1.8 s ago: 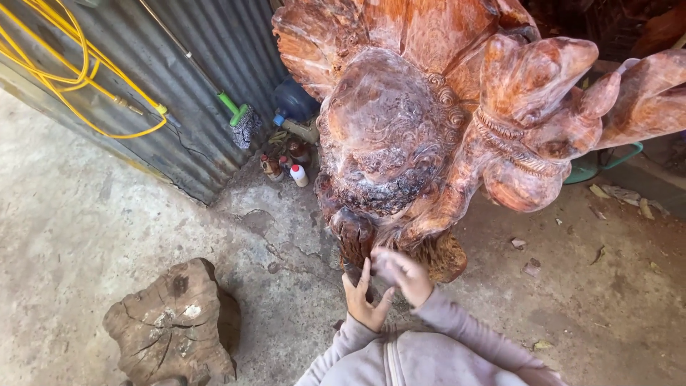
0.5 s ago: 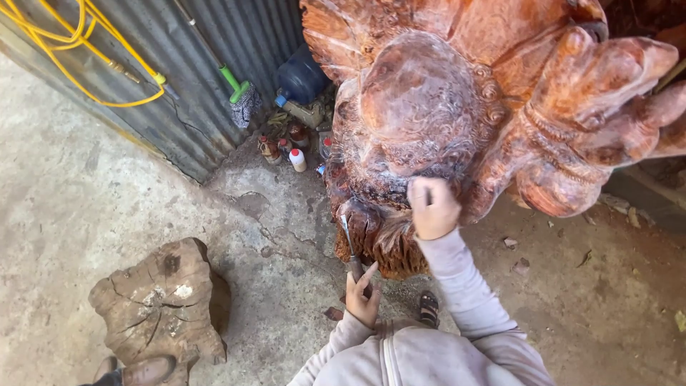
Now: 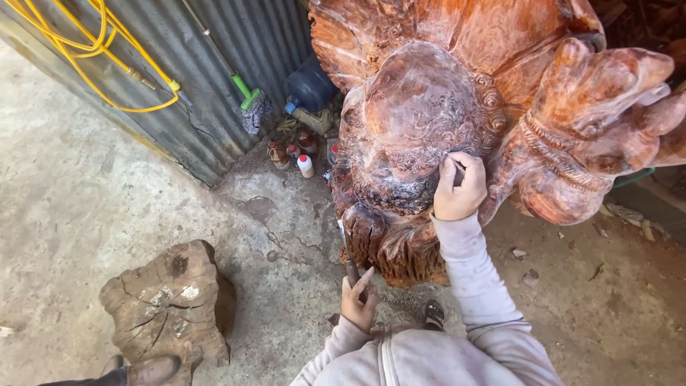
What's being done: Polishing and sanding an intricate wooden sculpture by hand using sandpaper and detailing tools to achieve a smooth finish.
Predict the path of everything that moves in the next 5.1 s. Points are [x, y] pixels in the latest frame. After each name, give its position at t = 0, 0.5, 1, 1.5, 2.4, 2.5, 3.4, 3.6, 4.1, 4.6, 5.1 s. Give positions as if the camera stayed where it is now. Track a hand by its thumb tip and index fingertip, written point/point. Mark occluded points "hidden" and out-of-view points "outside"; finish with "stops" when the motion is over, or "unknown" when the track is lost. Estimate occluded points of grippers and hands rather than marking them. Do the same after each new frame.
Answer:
dark-handled metal chisel: [349, 259] [350, 261] [354, 263] [357, 264] [370, 278] [414, 287] [674, 213] [681, 212] [670, 217] stops
small folded sandpaper piece: [458, 169] [451, 177] [451, 178] hidden hidden hidden [397, 214] [394, 197] [403, 190] [404, 197] [434, 194]
left hand: [371, 290]/[371, 268] [368, 293]/[372, 269] [370, 295]/[377, 275] [374, 292]/[380, 273] [390, 315]/[403, 310] [416, 326]/[428, 324] [407, 204]/[400, 199] [404, 180]/[395, 179] [406, 179]/[406, 188] [411, 179]/[414, 189] [429, 182]/[434, 186]
right hand: [452, 161]/[451, 159] [449, 166]/[446, 164] [443, 166]/[445, 166] [425, 179]/[426, 182] [405, 293]/[394, 277] [411, 303]/[397, 288] [641, 215]/[643, 201] [638, 216]/[641, 200] [631, 215]/[640, 208] [635, 219]/[635, 207] [630, 218]/[631, 209]

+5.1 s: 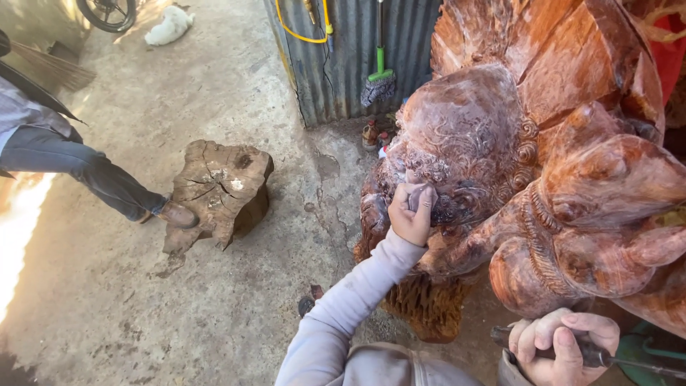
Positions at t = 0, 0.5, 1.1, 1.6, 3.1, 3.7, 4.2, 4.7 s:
small folded sandpaper piece: [418, 198] [403, 185] [393, 178] [421, 197] [413, 204] [422, 205] [418, 202] [409, 199]
left hand: [421, 186]/[423, 192] [415, 181]/[413, 185] [403, 174]/[402, 178] [427, 191]/[430, 199] [419, 207]/[423, 196] [427, 208]/[429, 193] [419, 202]/[423, 191] [416, 193]/[421, 189]

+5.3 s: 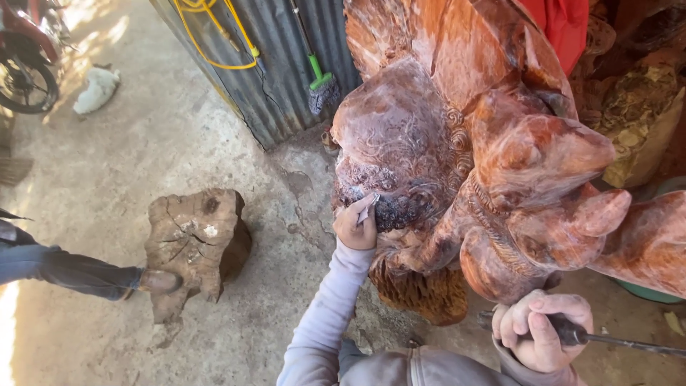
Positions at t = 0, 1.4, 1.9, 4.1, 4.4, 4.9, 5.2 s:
dark-handled metal chisel: [581, 336] [583, 341] [579, 338] [542, 101] [498, 106] [481, 109] [486, 106]
small folded sandpaper piece: [367, 210] [379, 214] [385, 210] [311, 185] [308, 188] [333, 187] [337, 188]
left hand: [367, 205]/[371, 199] [382, 214]/[379, 200] [389, 208]/[380, 202] [306, 188]/[316, 173] [324, 185]/[320, 174] [345, 178]/[340, 175] [347, 179]/[340, 177]
right hand: [538, 318]/[541, 313] [535, 322]/[539, 316] [534, 323]/[535, 315] [513, 82]/[497, 139] [472, 87]/[462, 135] [468, 84]/[474, 141] [470, 81]/[470, 136]

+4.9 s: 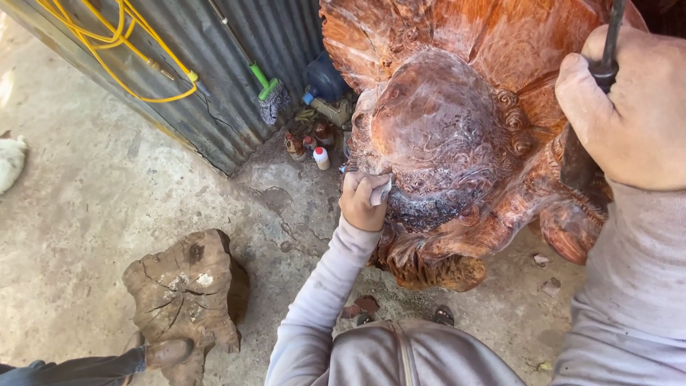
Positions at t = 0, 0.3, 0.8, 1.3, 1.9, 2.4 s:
left hand: [390, 178]/[385, 177] [392, 178]/[385, 179] [391, 179]/[384, 183] [387, 185]/[384, 188] [387, 181]/[379, 188] [387, 186]/[375, 189]

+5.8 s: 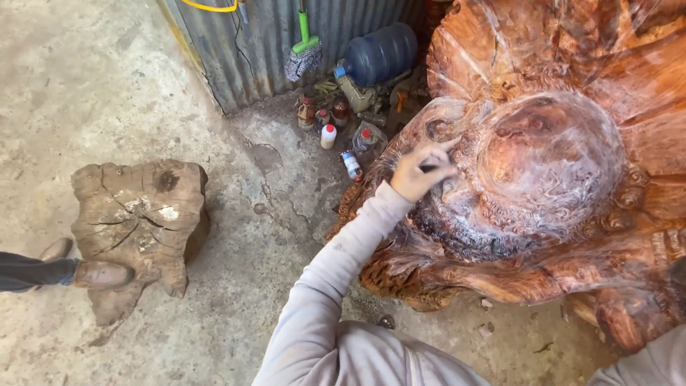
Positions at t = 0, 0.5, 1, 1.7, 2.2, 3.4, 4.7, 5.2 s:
small folded sandpaper piece: [432, 164] [452, 158] [481, 216] [492, 217] [462, 193] [508, 258] [520, 234] [529, 234]
left hand: [459, 163]/[446, 163] [475, 154]/[465, 151] [494, 210]/[502, 200] [494, 217]/[503, 202] [483, 190]/[476, 184] [510, 267]/[514, 243] [522, 234]/[544, 212] [523, 229]/[553, 212]

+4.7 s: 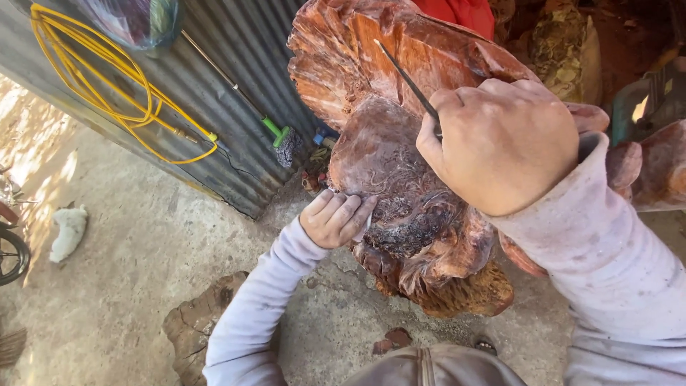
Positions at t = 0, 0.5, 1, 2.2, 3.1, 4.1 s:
dark-handled metal chisel: [437, 123] [441, 122] [436, 113] [430, 110] [434, 120] [445, 123]
small folded sandpaper piece: [364, 223] [378, 218] [338, 227] [389, 217] [376, 222] [361, 223]
left hand: [367, 222]/[374, 198] [374, 216]/[383, 193] [353, 213]/[347, 210] [391, 194]/[392, 203] [384, 208]/[378, 196] [371, 206]/[368, 200]
right hand: [438, 107]/[456, 124] [437, 101]/[459, 124] [441, 101]/[463, 124] [446, 111]/[467, 131] [442, 120]/[463, 133] [447, 108]/[474, 135]

